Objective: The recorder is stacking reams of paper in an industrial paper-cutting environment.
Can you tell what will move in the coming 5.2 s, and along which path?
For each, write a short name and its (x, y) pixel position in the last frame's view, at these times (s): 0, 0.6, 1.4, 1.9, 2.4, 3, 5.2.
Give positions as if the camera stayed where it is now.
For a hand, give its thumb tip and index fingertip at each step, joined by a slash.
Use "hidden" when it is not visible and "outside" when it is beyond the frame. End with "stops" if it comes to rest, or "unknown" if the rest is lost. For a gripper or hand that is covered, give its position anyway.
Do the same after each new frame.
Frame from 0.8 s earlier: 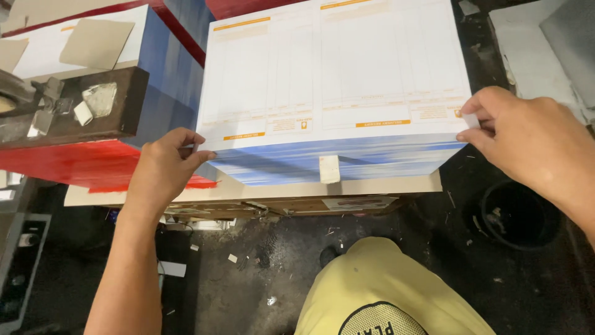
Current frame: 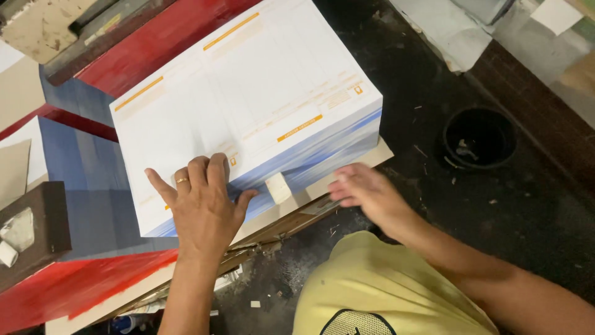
flat cream-colored stick: (278, 188) (270, 206) (232, 148) (299, 204) stops
stack of white and orange printed forms with blue edge: (246, 121) (246, 121) (246, 121) (246, 121) (270, 92) (267, 120) (296, 187)
right hand: (346, 175)/(337, 176) (289, 208)/(283, 224) (267, 187)/(253, 196) (384, 161)/(370, 166) (390, 16)/(343, 34) outside/(328, 14) unknown

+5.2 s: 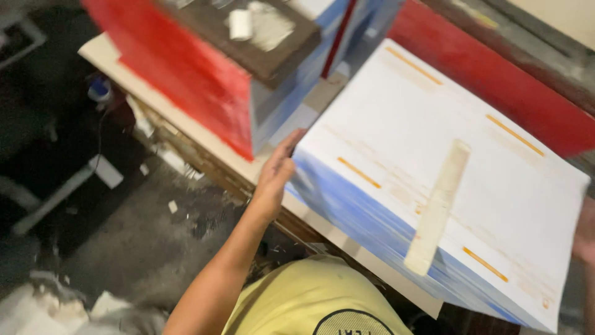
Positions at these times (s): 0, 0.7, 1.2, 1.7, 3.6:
stack of white and orange printed forms with blue edge: (437, 186) (431, 148) (457, 173) stops
left hand: (299, 159)/(304, 137) (300, 134)/(302, 120) (303, 124)/(293, 106) (275, 154)/(276, 119) (261, 157)/(265, 159)

